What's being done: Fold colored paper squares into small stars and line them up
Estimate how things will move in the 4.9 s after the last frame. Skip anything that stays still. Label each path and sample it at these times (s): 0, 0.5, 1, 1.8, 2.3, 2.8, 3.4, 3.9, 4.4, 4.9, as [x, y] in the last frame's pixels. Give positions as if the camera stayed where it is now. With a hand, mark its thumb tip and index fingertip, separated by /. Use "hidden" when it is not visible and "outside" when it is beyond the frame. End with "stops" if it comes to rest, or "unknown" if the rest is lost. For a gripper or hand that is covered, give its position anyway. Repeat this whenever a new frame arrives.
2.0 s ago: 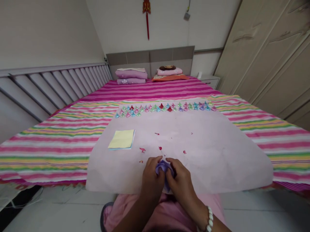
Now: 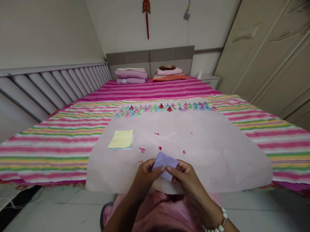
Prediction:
purple origami paper: [165, 166] [165, 165] [165, 163] [166, 163] [164, 165] [166, 164] [165, 164] [166, 159] [171, 169] [169, 164]
left hand: [167, 168]/[165, 167] [166, 165]/[167, 166] [164, 167]/[157, 151] [162, 169]/[165, 172] [164, 169]/[164, 159] [159, 170]/[171, 167] [168, 164]/[166, 163] [170, 165]/[169, 160] [166, 172]/[168, 174] [164, 164]/[169, 161]
right hand: [167, 166]/[169, 170] [169, 163]/[170, 167] [169, 164]/[169, 167] [171, 165]/[171, 151] [169, 166]/[168, 155] [171, 162]/[168, 162] [169, 163]/[170, 167] [172, 161]/[175, 170] [174, 170]/[168, 155] [175, 164]/[177, 166]

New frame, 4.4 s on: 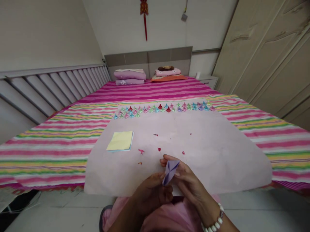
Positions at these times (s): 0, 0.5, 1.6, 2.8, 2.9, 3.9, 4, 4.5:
purple origami paper: [170, 171] [168, 166] [163, 173] [164, 164] [166, 166] stops
left hand: [165, 175]/[167, 176] [163, 166]/[168, 163] [165, 171]/[162, 168] [162, 166]/[156, 163] [162, 166]/[156, 166] [163, 168]/[163, 169] [164, 169]/[164, 167] [165, 170]/[156, 163]
right hand: [173, 172]/[167, 157] [173, 166]/[176, 168] [172, 170]/[170, 171] [169, 166]/[171, 173] [170, 163]/[171, 172] [166, 168]/[167, 170] [167, 167]/[166, 169] [169, 167]/[167, 169]

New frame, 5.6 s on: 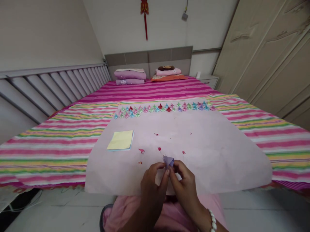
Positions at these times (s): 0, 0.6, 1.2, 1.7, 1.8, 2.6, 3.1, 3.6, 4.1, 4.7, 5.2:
purple origami paper: [168, 162] [164, 163] [166, 164] [167, 165] [168, 165] [170, 166] [170, 169] [166, 169] [161, 162] [162, 172] [162, 175]
left hand: [165, 171]/[165, 166] [162, 166]/[164, 162] [162, 166]/[162, 157] [164, 169]/[163, 159] [165, 169]/[163, 158] [167, 169]/[165, 168] [165, 171]/[160, 158] [163, 168]/[158, 163] [157, 162]/[150, 156] [162, 170]/[161, 161] [166, 176]/[167, 171]
right hand: [170, 167]/[167, 165] [170, 169]/[166, 168] [173, 168]/[167, 160] [174, 169]/[169, 164] [175, 166]/[172, 162] [170, 163]/[169, 160] [166, 167]/[167, 160] [169, 163]/[168, 155] [166, 172]/[166, 163] [170, 170]/[162, 168] [168, 178]/[162, 172]

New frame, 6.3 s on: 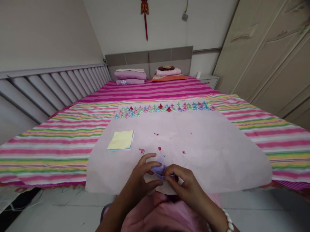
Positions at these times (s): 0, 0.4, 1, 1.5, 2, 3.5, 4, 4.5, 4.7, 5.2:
purple origami paper: [160, 169] [160, 169] [160, 170] [161, 168] [162, 167] [161, 166] [164, 174] [164, 179] [164, 181] [163, 179]
left hand: [160, 180]/[162, 166] [159, 182]/[161, 169] [162, 184]/[161, 165] [165, 172]/[164, 170] [162, 175]/[153, 167] [159, 174]/[162, 162] [162, 177]/[159, 176] [162, 176]/[157, 176] [161, 175]/[160, 176] [162, 173]/[163, 174]
right hand: [167, 176]/[165, 181] [168, 177]/[165, 182] [169, 174]/[163, 177] [166, 169]/[165, 171] [166, 170]/[166, 173] [161, 178]/[158, 170] [162, 181]/[161, 172] [170, 179]/[168, 179] [172, 179]/[169, 180] [168, 186]/[170, 182]

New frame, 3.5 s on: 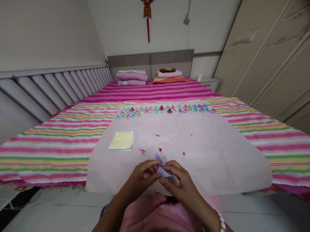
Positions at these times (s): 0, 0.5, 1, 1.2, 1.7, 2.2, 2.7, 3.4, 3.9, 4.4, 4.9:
purple origami paper: [162, 167] [164, 174] [165, 179] [165, 182] [164, 179] [163, 178] [163, 177] [163, 176] [163, 176] [163, 177] [165, 174]
left hand: [160, 174]/[162, 162] [162, 177]/[159, 176] [163, 177]/[158, 177] [162, 175]/[161, 176] [163, 173]/[164, 174] [160, 168]/[160, 175] [162, 174]/[161, 176] [159, 175]/[162, 177] [160, 178]/[161, 177] [166, 183]/[165, 177] [168, 183]/[165, 182]
right hand: [162, 179]/[159, 170] [163, 182]/[162, 173] [171, 180]/[169, 180] [173, 180]/[170, 181] [169, 187]/[171, 182] [169, 183]/[165, 176] [168, 182]/[166, 179] [169, 178]/[172, 177] [169, 179]/[170, 178] [170, 176]/[169, 175] [170, 181]/[172, 177]

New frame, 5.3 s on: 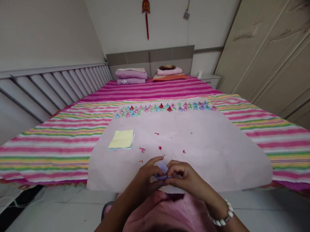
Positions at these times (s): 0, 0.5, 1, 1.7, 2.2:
purple origami paper: [162, 171] [165, 170] [168, 165] stops
left hand: [165, 182]/[163, 181] [167, 176]/[163, 157] [168, 171]/[166, 168] [169, 172]/[168, 170] [169, 174]/[166, 170]
right hand: [165, 181]/[168, 181] [164, 170]/[171, 175] [167, 163]/[168, 168] [170, 159]/[170, 163] [168, 159]/[169, 163]

